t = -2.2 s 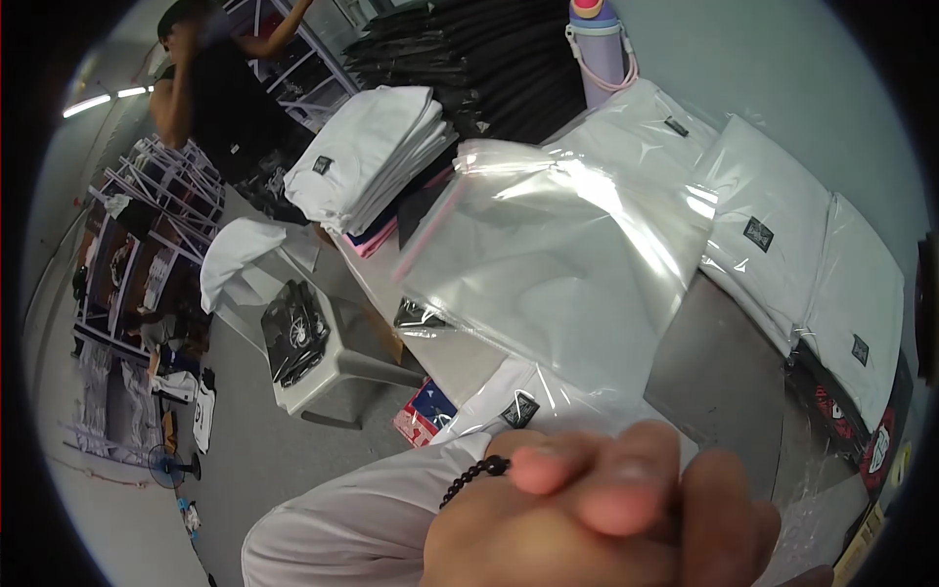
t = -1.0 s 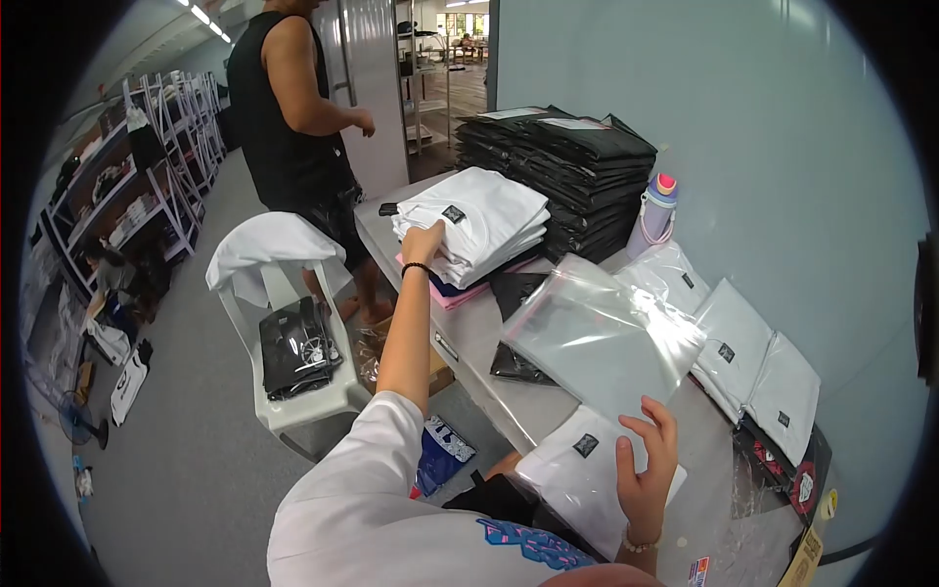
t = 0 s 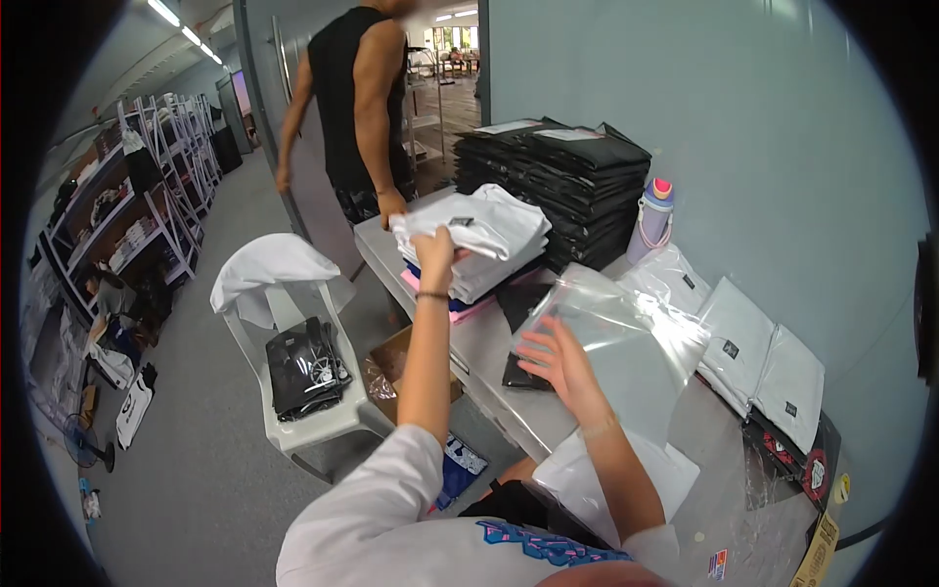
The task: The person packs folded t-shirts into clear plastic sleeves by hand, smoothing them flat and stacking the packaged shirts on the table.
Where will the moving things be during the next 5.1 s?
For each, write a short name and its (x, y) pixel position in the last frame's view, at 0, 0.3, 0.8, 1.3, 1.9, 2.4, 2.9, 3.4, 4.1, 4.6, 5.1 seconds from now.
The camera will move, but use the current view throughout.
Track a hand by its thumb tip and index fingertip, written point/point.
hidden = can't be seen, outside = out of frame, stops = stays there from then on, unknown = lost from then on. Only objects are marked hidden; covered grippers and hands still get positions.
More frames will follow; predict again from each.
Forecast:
folded white t-shirt: (472, 223) (472, 268) (528, 285) (707, 471) (684, 573) outside (657, 554) (670, 488) (618, 478) (679, 551) (600, 585)
clear plastic sleeve: hidden hidden hidden hidden hidden hidden (610, 352) (598, 394) (615, 452) (618, 473) (619, 499)
left hand: (445, 226)/(439, 228) (441, 284)/(433, 277) (516, 381)/(524, 327) (555, 527)/(582, 507) (562, 514)/(583, 504) (583, 460)/(588, 451) (526, 314)/(518, 310) (522, 409)/(524, 392) (549, 476)/(586, 459) (601, 451)/(618, 445) (615, 558)/(645, 564)
right hand: (556, 321)/(537, 320) (517, 286)/(531, 274) (532, 330)/(515, 321) (684, 518)/(699, 501) outside outside outside/(665, 577) (673, 548)/(673, 529) (635, 499)/(646, 502) outside/(691, 586) outside

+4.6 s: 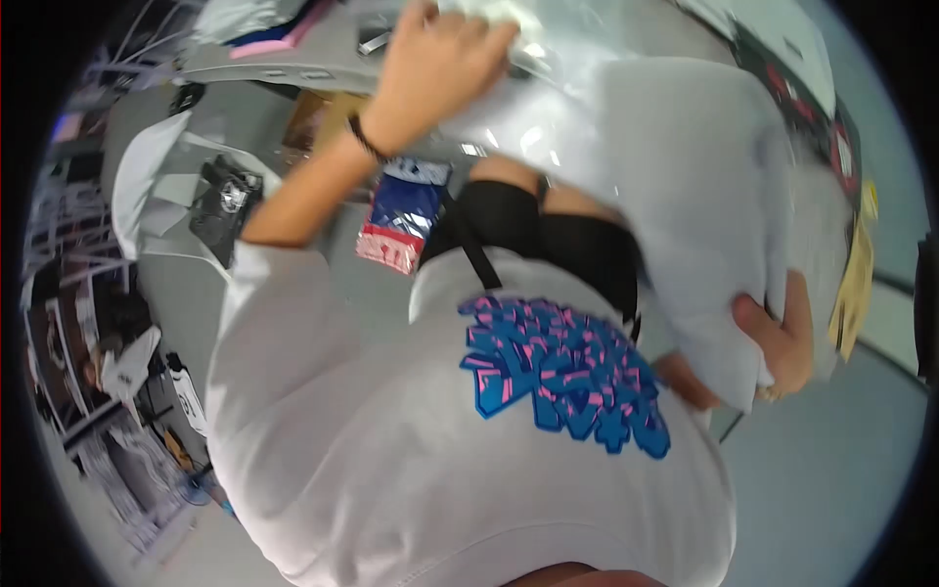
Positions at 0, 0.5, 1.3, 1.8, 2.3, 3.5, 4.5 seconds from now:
folded white t-shirt: (701, 205) (600, 314) (615, 359) (611, 390) (608, 392) (621, 332) (579, 355)
clear plastic sleeve: (536, 73) (555, 110) (585, 180) (627, 136) (690, 128) (551, 110) (504, 145)
left hand: (487, 49)/(508, 29) (599, 219)/(652, 225) (639, 235)/(645, 190) (695, 159)/(700, 131) (821, 67)/(835, 67) (536, 150)/(578, 164) (557, 226)/(607, 234)
right hand: (742, 293)/(739, 270) (642, 369)/(652, 338) (637, 443)/(641, 414) (622, 458)/(625, 434) (616, 461)/(618, 440) (631, 393)/(645, 367) (603, 425)/(617, 397)

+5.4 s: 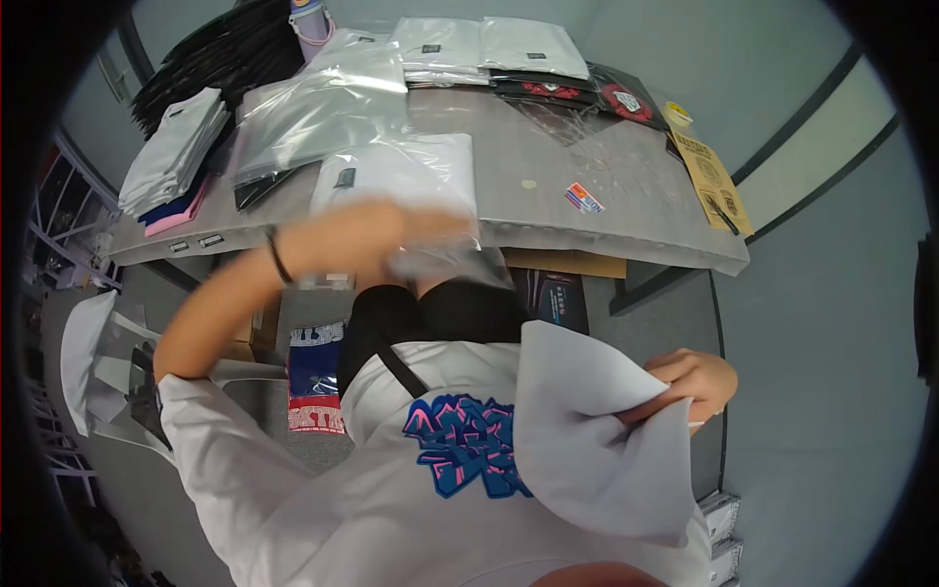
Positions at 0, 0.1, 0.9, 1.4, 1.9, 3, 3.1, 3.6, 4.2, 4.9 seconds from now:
folded white t-shirt: (602, 426) (602, 428) (468, 276) (398, 197) (392, 182) (347, 218) (347, 197) (325, 187) (369, 170) (390, 208)
clear plastic sleeve: (403, 220) (363, 168) (388, 200) (367, 163) (383, 157) (345, 212) (349, 191) (325, 184) (370, 167) (392, 204)
left hand: (391, 256)/(472, 230) (346, 99)/(409, 56) (367, 260)/(391, 220) (356, 203)/(379, 160) (360, 210)/(341, 196) (262, 220)/(269, 216) (281, 177)/(293, 175) (297, 156)/(321, 153) (272, 152)/(308, 147) (301, 183)/(315, 190)
right hand: (665, 426)/(634, 417) (663, 426)/(632, 415) (520, 294)/(520, 276) (403, 171)/(439, 165) (478, 151)/(469, 158) (506, 139)/(491, 119) (474, 103)/(459, 85) (316, 161)/(318, 148) (668, 135)/(677, 123) (678, 158)/(680, 163)

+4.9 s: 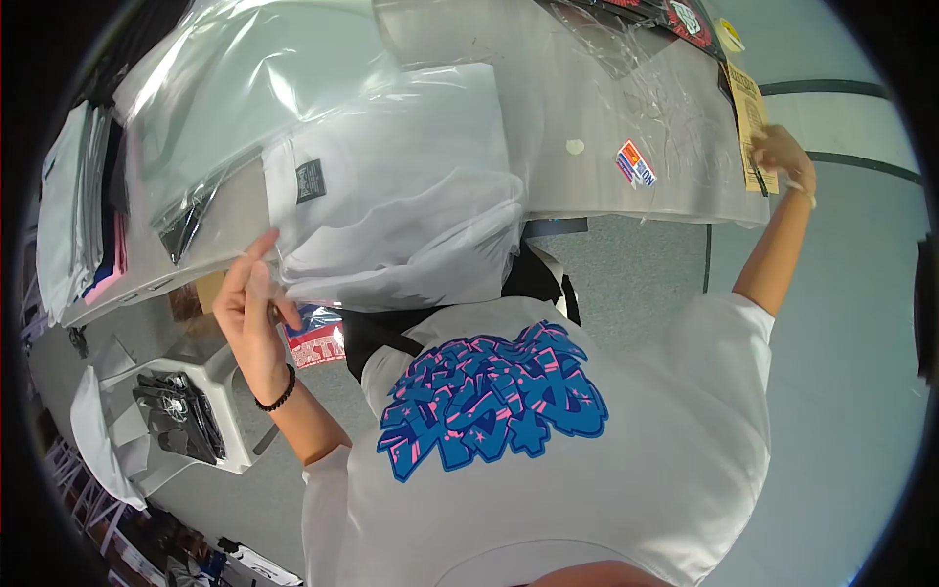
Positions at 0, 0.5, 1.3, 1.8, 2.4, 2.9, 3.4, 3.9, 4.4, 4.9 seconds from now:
folded white t-shirt: (403, 247) (405, 247) (411, 278) (420, 256) (436, 186) (432, 166) (435, 144) (444, 151) (484, 96) outside
clear plastic sleeve: (403, 239) (406, 240) (410, 274) (419, 252) (435, 182) (431, 161) (434, 140) (444, 148) (483, 90) outside
left hand: (255, 259)/(276, 242) (257, 262)/(283, 243) (265, 297)/(293, 298) (275, 280)/(230, 271) (288, 121)/(211, 90) (438, 103)/(403, 38) (446, 108)/(422, 51) (451, 42)/(412, 34) outside (119, 202)/(106, 198)
right hand: (747, 134)/(743, 133) (675, 148)/(652, 115) (601, 216)/(568, 203) (560, 204)/(570, 187) (554, 66)/(557, 81) (478, 118)/(479, 75) (442, 163)/(470, 96) (510, 34)/(502, 57) (652, 2)/outside outside

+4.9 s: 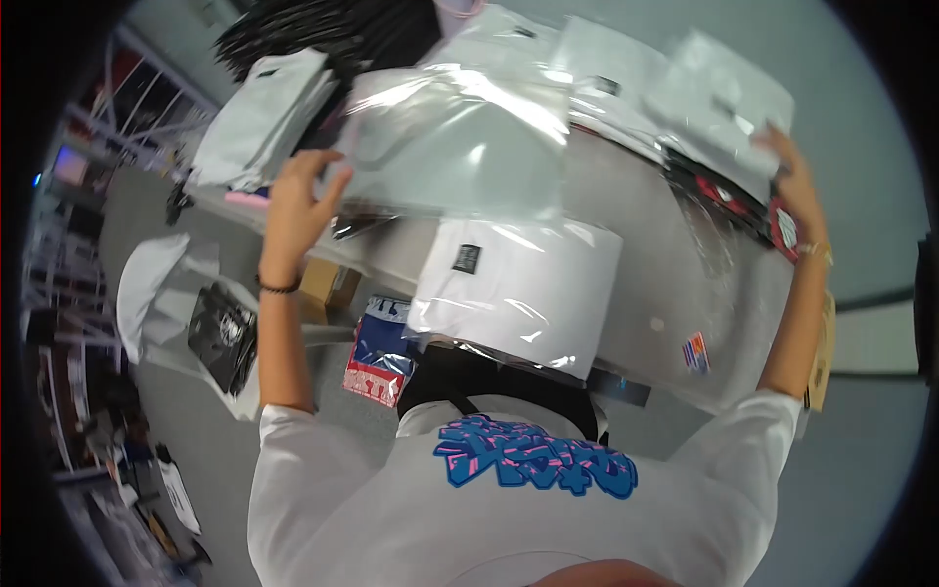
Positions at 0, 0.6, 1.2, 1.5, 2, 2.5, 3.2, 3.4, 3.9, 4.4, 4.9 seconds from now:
folded white t-shirt: (260, 114) (260, 114) (260, 114) (260, 114) (264, 115) (247, 169) (396, 308) (435, 315) (555, 275) (597, 272) (529, 349)
clear plastic sleeve: hidden hidden hidden hidden hidden hidden (407, 146) (445, 144) (389, 242) (436, 263) (425, 227)
left hand: (347, 172)/(337, 159) (266, 170)/(256, 149) (260, 155)/(259, 159) (287, 321)/(282, 311) (230, 166)/(236, 150) (197, 238)/(183, 232) (328, 168)/(319, 169) (353, 124)/(343, 128) (268, 253)/(252, 256) (349, 262)/(310, 246) (400, 174)/(401, 156)
right hand: (776, 160)/(758, 138) (605, 178)/(578, 152) (386, 305)/(370, 291) (525, 313)/(507, 294) (430, 270)/(400, 263) (243, 180)/(232, 171) (414, 355)/(410, 338) (468, 374)/(469, 356) (571, 322)/(579, 319) (616, 300)/(600, 335) (566, 404)/(576, 384)

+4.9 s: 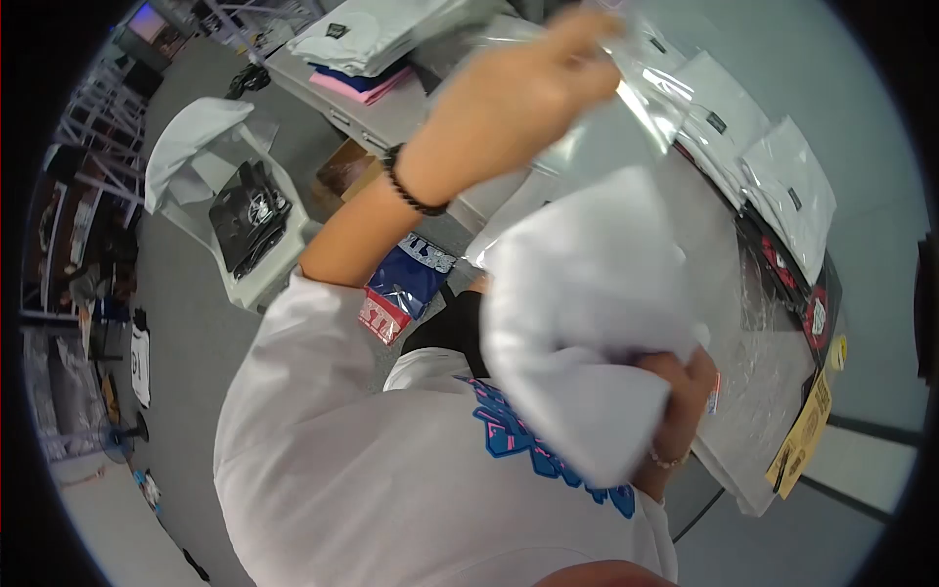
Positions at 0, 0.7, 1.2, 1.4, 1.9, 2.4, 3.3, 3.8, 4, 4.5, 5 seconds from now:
folded white t-shirt: (584, 320) (645, 331) (586, 326) (575, 325) (614, 289) (583, 272) (645, 381) (487, 557) (506, 560) (486, 473) (475, 418)
clear plastic sleeve: (565, 154) (573, 242) (577, 264) (578, 265) (597, 257) (585, 226) (677, 301) (510, 530) (531, 534) (516, 449) (488, 401)
left hand: (579, 92)/(601, 75) (554, 223)/(579, 215) (565, 210)/(565, 198) (567, 219)/(578, 204) (575, 268)/(615, 250) (552, 227)/(525, 188) (614, 268)/(642, 276) (447, 513)/(489, 503) (448, 524)/(478, 516) (411, 476)/(406, 457) (446, 372)/(473, 374)
right hand: (623, 377)/(638, 362) (672, 323)/(656, 354) (630, 403)/(634, 384) (618, 385)/(623, 370) (650, 268)/(669, 286) (655, 244)/(659, 222) (776, 456)/(803, 383) outside outside (642, 547)/(661, 547) (498, 477)/(526, 420)

